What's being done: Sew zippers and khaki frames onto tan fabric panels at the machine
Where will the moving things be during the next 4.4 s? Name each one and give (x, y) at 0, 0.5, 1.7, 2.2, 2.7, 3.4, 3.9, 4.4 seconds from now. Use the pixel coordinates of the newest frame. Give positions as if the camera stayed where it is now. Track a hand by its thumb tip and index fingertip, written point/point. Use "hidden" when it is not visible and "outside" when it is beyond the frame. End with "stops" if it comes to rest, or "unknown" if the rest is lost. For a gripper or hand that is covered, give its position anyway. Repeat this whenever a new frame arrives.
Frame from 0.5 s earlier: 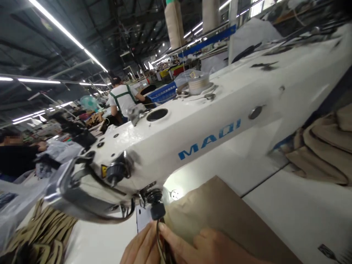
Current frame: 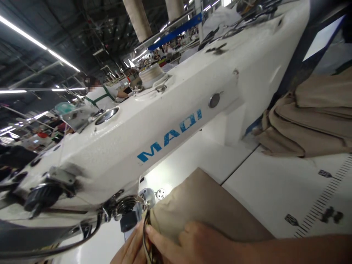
tan fabric panel with zipper and khaki frame: (194, 221) (197, 224) (176, 219) (182, 223) (182, 225) (182, 214) (172, 199) (172, 222)
metal thread snips: hidden hidden hidden hidden outside (181, 262) (167, 228) outside

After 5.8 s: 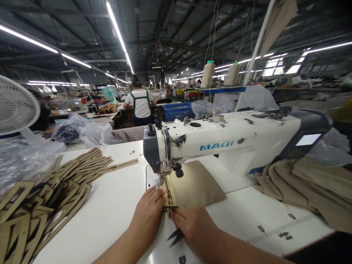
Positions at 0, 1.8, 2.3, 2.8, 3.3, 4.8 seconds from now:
tan fabric panel with zipper and khaki frame: (193, 185) (189, 176) (189, 178) (189, 177) (189, 180) (186, 171)
metal thread snips: (177, 235) hidden (185, 209) (183, 210) (180, 214) (173, 191)
left hand: (164, 201)/(172, 198) (164, 199)/(170, 196) (162, 196)/(167, 192) (164, 202)/(169, 200) (166, 206)/(170, 203) (161, 185)/(164, 187)
right hand: (175, 216)/(169, 218) (173, 176)/(175, 176) (188, 206)/(172, 201) (188, 207)/(179, 208) (180, 205)/(170, 201) (175, 186)/(167, 188)

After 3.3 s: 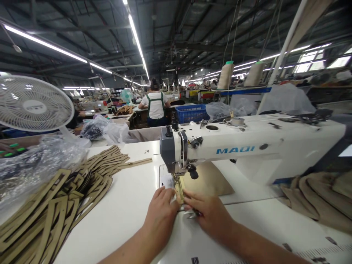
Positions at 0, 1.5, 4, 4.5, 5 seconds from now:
tan fabric panel with zipper and khaki frame: (202, 182) (200, 173) hidden hidden (205, 230)
metal thread snips: (193, 214) (186, 191) hidden hidden hidden
left hand: (179, 204)/(183, 202) (174, 184)/(177, 186) unknown
right hand: (192, 206)/(182, 200) (188, 187)/(179, 187) unknown

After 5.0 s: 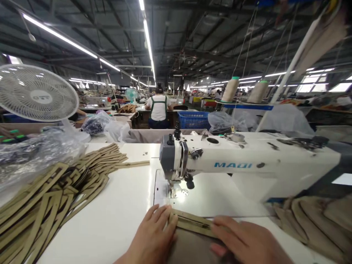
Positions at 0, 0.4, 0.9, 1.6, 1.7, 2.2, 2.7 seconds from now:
tan fabric panel with zipper and khaki frame: (195, 242) (193, 250) (202, 237) (196, 230) (196, 230) (198, 225) (204, 195)
metal thread snips: hidden (191, 233) (190, 205) (195, 203) (194, 201) (194, 199) (201, 205)
left hand: (177, 232)/(179, 218) (173, 214)/(174, 220) (176, 222)/(173, 208) (174, 202)/(174, 207) (173, 202)/(172, 206) (171, 214)/(171, 198) unknown
right hand: (222, 244)/(214, 231) (196, 234)/(191, 225) (194, 211)/(197, 213) (190, 211)/(195, 211) (188, 210)/(194, 211) (192, 201)/(194, 206) (207, 203)/(195, 198)

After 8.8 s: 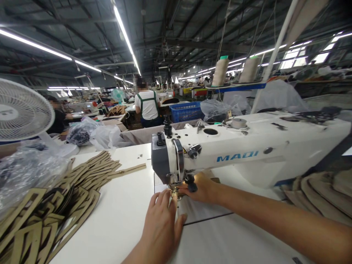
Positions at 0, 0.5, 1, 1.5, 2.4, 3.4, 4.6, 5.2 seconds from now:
tan fabric panel with zipper and khaki frame: (201, 178) (199, 180) (200, 182) (214, 214) (212, 206) (211, 197) (210, 201) (211, 215)
metal thread snips: hidden hidden hidden (189, 217) (187, 209) (198, 209) hidden outside
left hand: (181, 214)/(180, 196) (182, 214)/(179, 197) (180, 214)/(179, 199) (177, 215)/(180, 209) (178, 210)/(180, 207) (180, 207)/(174, 207) (178, 206)/(176, 197) (187, 263)/(192, 250)

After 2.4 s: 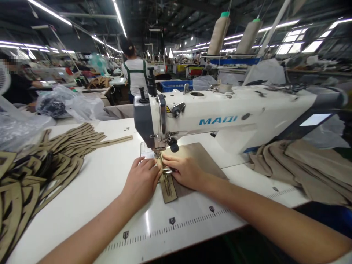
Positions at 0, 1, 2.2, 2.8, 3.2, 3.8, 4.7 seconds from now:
tan fabric panel with zipper and khaki frame: (190, 167) (189, 157) (188, 160) (188, 173) (189, 171) (189, 168) (176, 163)
metal thread snips: (168, 171) (177, 166) hidden (179, 208) (180, 206) (191, 186) (186, 159)
left hand: (160, 171)/(162, 169) (161, 167)/(156, 168) (160, 165)/(159, 160) (164, 206)/(169, 197) (165, 201)/(169, 196) (160, 181)/(169, 179) (163, 164)/(160, 172)
right hand: (173, 172)/(162, 166) (169, 170)/(171, 175) (168, 163)/(167, 168) (186, 205)/(164, 193) (188, 203)/(166, 192) (191, 189)/(178, 188) (177, 164)/(182, 168)

